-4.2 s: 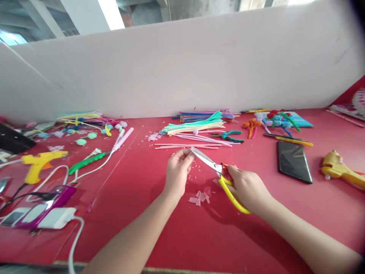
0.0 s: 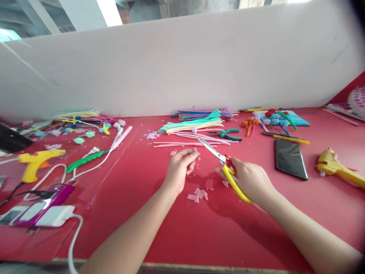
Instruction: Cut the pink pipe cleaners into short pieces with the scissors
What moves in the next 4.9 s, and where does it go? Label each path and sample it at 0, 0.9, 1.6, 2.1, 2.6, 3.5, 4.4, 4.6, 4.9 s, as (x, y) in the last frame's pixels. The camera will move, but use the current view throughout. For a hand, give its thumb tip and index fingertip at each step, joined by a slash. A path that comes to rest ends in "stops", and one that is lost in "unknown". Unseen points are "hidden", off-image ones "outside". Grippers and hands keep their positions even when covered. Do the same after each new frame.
yellow-handled scissors: (224, 161) (227, 162) (217, 168) (216, 168) (216, 169) (223, 161) (230, 158) (228, 160) (223, 164)
small pink piece: (197, 153) (208, 160) (189, 149) (188, 148) (188, 148) (199, 154) (218, 172) (219, 175) (203, 158)
left hand: (197, 155)/(199, 156) (210, 165)/(208, 167) (191, 154)/(191, 155) (191, 153)/(191, 154) (190, 152)/(191, 153) (200, 157)/(201, 157) (216, 172)/(218, 176) (217, 175)/(218, 177) (205, 161)/(204, 163)
right hand: (223, 170)/(233, 172) (222, 170)/(227, 175) (219, 177)/(228, 177) (218, 177)/(227, 177) (220, 177)/(226, 177) (221, 169)/(226, 172) (222, 170)/(223, 175) (222, 172)/(223, 176) (221, 174)/(228, 176)

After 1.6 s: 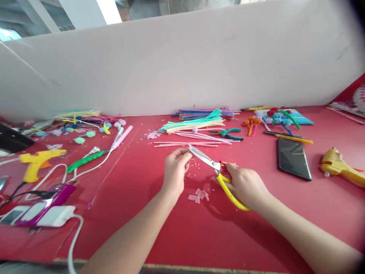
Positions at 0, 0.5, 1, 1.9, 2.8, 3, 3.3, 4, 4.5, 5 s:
yellow-handled scissors: (218, 168) (217, 168) (217, 169) (224, 161) (232, 157) (230, 160) (225, 164) (218, 167) stops
small pink piece: (189, 148) (189, 148) (188, 148) (200, 154) (219, 173) (220, 175) (204, 158) (190, 149) stops
left hand: (192, 154)/(192, 155) (191, 153)/(191, 154) (191, 152)/(191, 153) (201, 157)/(202, 157) (217, 172)/(219, 177) (219, 176)/(219, 178) (206, 161)/(205, 163) (192, 153)/(192, 153) stops
right hand: (220, 177)/(229, 177) (220, 177)/(228, 177) (221, 178)/(228, 178) (223, 169)/(228, 172) (224, 170)/(224, 176) (224, 172)/(224, 176) (222, 175)/(230, 176) stops

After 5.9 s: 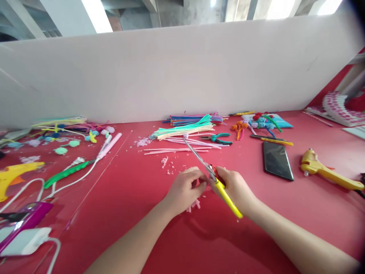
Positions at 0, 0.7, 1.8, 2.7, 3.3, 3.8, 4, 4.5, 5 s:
yellow-handled scissors: (215, 179) (222, 165) (215, 170) (213, 170) (212, 171) (217, 173) (218, 174) (218, 174) (216, 176)
small pink piece: hidden hidden hidden hidden (201, 200) (209, 186) (195, 174) (205, 172) (211, 183)
left hand: (205, 183)/(208, 185) (202, 191)/(202, 192) (193, 175)/(186, 154) (193, 185)/(199, 184) (201, 201)/(200, 206) (208, 189)/(207, 193) (195, 174)/(192, 183) (203, 177)/(207, 176) (209, 185)/(214, 188)
right hand: (213, 182)/(217, 185) (225, 171)/(231, 175) (221, 176)/(225, 179) (220, 180)/(223, 180) (219, 181)/(223, 181) (214, 186)/(215, 189) (217, 184)/(218, 187) (219, 182)/(221, 184) (214, 185)/(217, 187)

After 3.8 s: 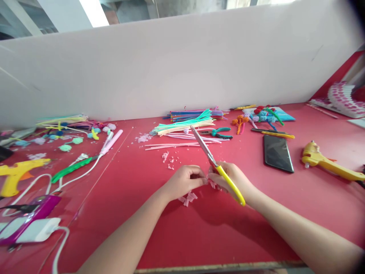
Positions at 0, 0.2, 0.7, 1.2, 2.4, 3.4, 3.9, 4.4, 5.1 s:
small pink piece: (208, 178) (195, 167) (204, 165) (210, 176) (181, 149) (181, 148) (201, 164) (208, 175) (181, 152)
left hand: (207, 180)/(206, 185) (194, 167)/(191, 176) (202, 169)/(206, 169) (208, 177)/(213, 180) (184, 154)/(186, 156) (183, 154)/(186, 155) (202, 165)/(204, 172) (210, 177)/(209, 180) (184, 157)/(184, 156)
right hand: (213, 178)/(214, 181) (216, 176)/(217, 179) (218, 174)/(220, 177) (213, 177)/(216, 179) (212, 176)/(222, 175) (215, 174)/(224, 175) (212, 169)/(214, 172) (213, 174)/(214, 177) (212, 176)/(220, 174)

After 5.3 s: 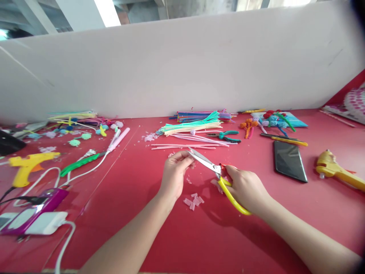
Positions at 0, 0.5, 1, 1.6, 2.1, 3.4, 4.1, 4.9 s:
yellow-handled scissors: (218, 171) (218, 171) (219, 170) (231, 165) (224, 168) (220, 170) (230, 167) (220, 169)
small pink piece: (190, 153) (191, 152) (192, 152) (217, 174) (212, 168) (191, 151) (215, 172) (193, 153)
left hand: (193, 159)/(194, 157) (194, 158)/(194, 156) (194, 158)/(194, 156) (218, 176)/(219, 181) (212, 172)/(213, 174) (193, 157)/(196, 156) (215, 172)/(218, 180) (196, 159)/(196, 159)

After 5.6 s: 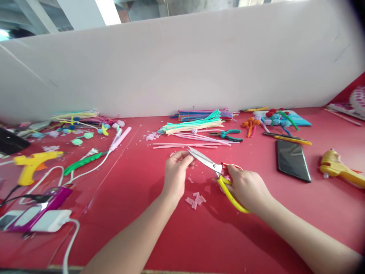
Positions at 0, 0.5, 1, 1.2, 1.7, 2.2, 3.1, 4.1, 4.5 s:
yellow-handled scissors: (218, 170) (219, 170) (226, 162) (234, 160) (232, 165) (234, 162) (229, 164) (227, 173) (221, 170)
small pink piece: (190, 151) (191, 151) (199, 153) (213, 163) (221, 176) hidden hidden hidden hidden
small pink piece: hidden hidden hidden hidden hidden hidden hidden (219, 179) (195, 151)
left hand: (193, 157)/(195, 157) (193, 157)/(194, 157) (200, 159)/(202, 159) (213, 167)/(214, 172) (221, 176)/(222, 181) (201, 168)/(201, 168) (205, 194)/(209, 196) (217, 176)/(217, 180) (195, 156)/(197, 154)
right hand: (222, 179)/(230, 178) (223, 179)/(232, 178) (225, 171)/(233, 173) (227, 170)/(227, 173) (225, 175)/(224, 180) (234, 169)/(241, 175) (234, 170)/(238, 174) (224, 181)/(228, 182) (220, 180)/(229, 180)

